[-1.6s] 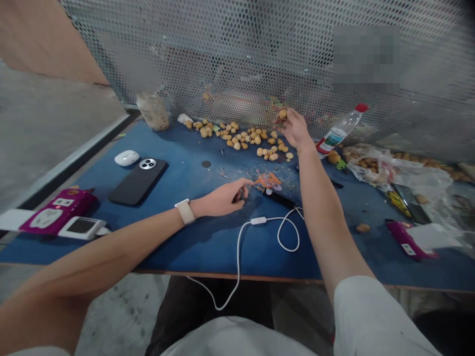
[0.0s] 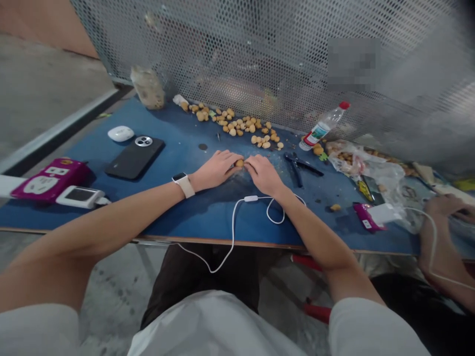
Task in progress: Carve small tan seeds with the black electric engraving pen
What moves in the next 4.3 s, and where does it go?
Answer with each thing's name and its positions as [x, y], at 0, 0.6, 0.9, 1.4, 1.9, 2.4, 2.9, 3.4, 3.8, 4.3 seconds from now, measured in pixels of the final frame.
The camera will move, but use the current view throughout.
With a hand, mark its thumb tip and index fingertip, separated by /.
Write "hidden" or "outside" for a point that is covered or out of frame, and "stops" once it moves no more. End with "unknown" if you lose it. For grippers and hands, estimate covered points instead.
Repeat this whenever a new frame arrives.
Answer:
left hand: [237, 166]/[242, 162] [241, 165]/[247, 161] [238, 165]/[243, 159] [237, 169]/[240, 163] [235, 171]/[236, 168] [217, 150]/[220, 147] [217, 155]/[219, 155] [219, 155]/[221, 154] [222, 158]/[224, 160] [233, 169]/[236, 173]
right hand: [243, 163]/[243, 171] [248, 160]/[247, 171] [244, 172]/[248, 178] [243, 164]/[242, 148] [240, 168]/[240, 171] [248, 163]/[247, 164] [239, 170]/[237, 171] [239, 171]/[237, 172] [236, 173]/[234, 176] [231, 170]/[236, 172]

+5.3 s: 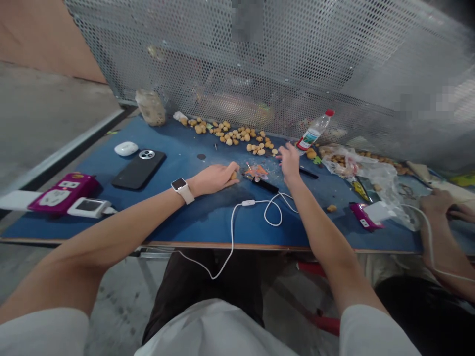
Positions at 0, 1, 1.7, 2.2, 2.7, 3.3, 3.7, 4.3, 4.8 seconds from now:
small tan seed: [235, 176] [234, 177] [236, 176] [235, 178] [235, 178] [235, 178] [236, 179] [230, 186] [232, 184]
black smartphone: [140, 169] [144, 161] [198, 142] [202, 154] [207, 159] [212, 178] [205, 152] [197, 158] [202, 165]
left hand: [235, 178]/[235, 172] [155, 167]/[139, 158] [195, 162]/[184, 129] [203, 176]/[188, 149] [204, 185]/[192, 152] [209, 197]/[195, 172] [209, 181]/[193, 149] [189, 147]/[205, 154] [205, 181]/[209, 163]
right hand: [273, 144]/[269, 146] [231, 181]/[236, 177] [231, 180]/[237, 176] [230, 183]/[236, 179] [231, 182]/[236, 179] [231, 183]/[236, 180] [232, 183]/[237, 180] [227, 191]/[229, 184] [229, 188]/[232, 182]

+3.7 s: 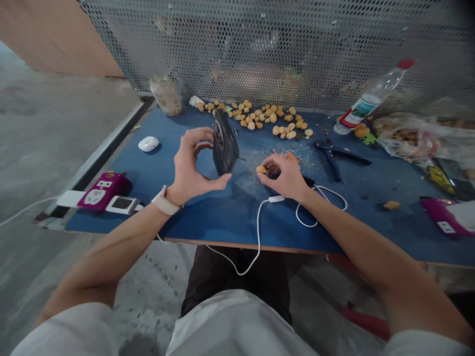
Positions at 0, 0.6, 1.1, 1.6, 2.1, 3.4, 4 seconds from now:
small tan seed: [260, 170] [254, 179] stops
black smartphone: [224, 144] [218, 151] [226, 161] [228, 164] [229, 164] stops
left hand: [230, 178]/[210, 140] [206, 137]/[224, 144] [226, 175]/[229, 154] [231, 178]/[229, 155] [231, 178]/[229, 155] [235, 174]/[230, 155] [235, 175]/[230, 156]
right hand: [256, 175]/[262, 171] [251, 185]/[253, 178] stops

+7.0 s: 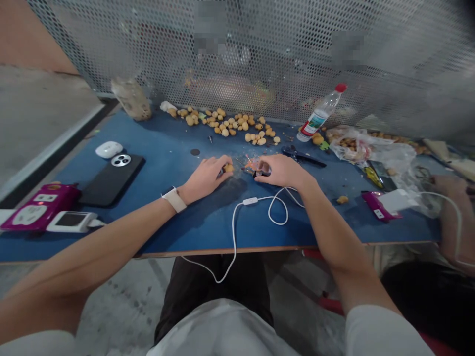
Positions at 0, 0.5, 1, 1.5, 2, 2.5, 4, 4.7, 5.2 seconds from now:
small metal tool bit: [210, 138] [210, 138] [210, 138] [210, 138] [210, 138] [210, 138] [210, 138] [210, 138] [218, 153]
left hand: [226, 172]/[229, 167] [225, 174]/[227, 171] [228, 176]/[231, 172] [207, 156]/[210, 153] [204, 159]/[209, 160] [208, 161]/[213, 153] [225, 173]/[228, 170] [205, 140]/[209, 137] [213, 152]/[216, 155]
right hand: [255, 179]/[259, 173] [261, 178]/[265, 175] [253, 183]/[250, 177] [254, 179]/[251, 173] [253, 174]/[251, 168] [252, 169]/[254, 166] [242, 173]/[241, 169] stops

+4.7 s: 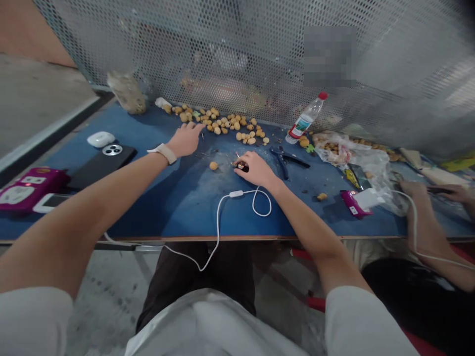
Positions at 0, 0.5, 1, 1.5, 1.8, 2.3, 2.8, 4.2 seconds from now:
small metal tool bit: [202, 134] [209, 149] hidden hidden hidden hidden hidden hidden
left hand: [198, 137]/[202, 135] [205, 149]/[207, 152] [216, 164]/[218, 168] [218, 167]/[224, 166] [227, 175]/[233, 172] [232, 197]/[239, 201] [237, 196]/[233, 201] [228, 169]/[230, 168]
right hand: [233, 170]/[234, 167] [232, 169]/[232, 166] [228, 171]/[227, 167] [227, 174]/[225, 169] [229, 168]/[228, 164] [226, 167]/[228, 163] [231, 165]/[232, 160] [225, 163]/[233, 166]

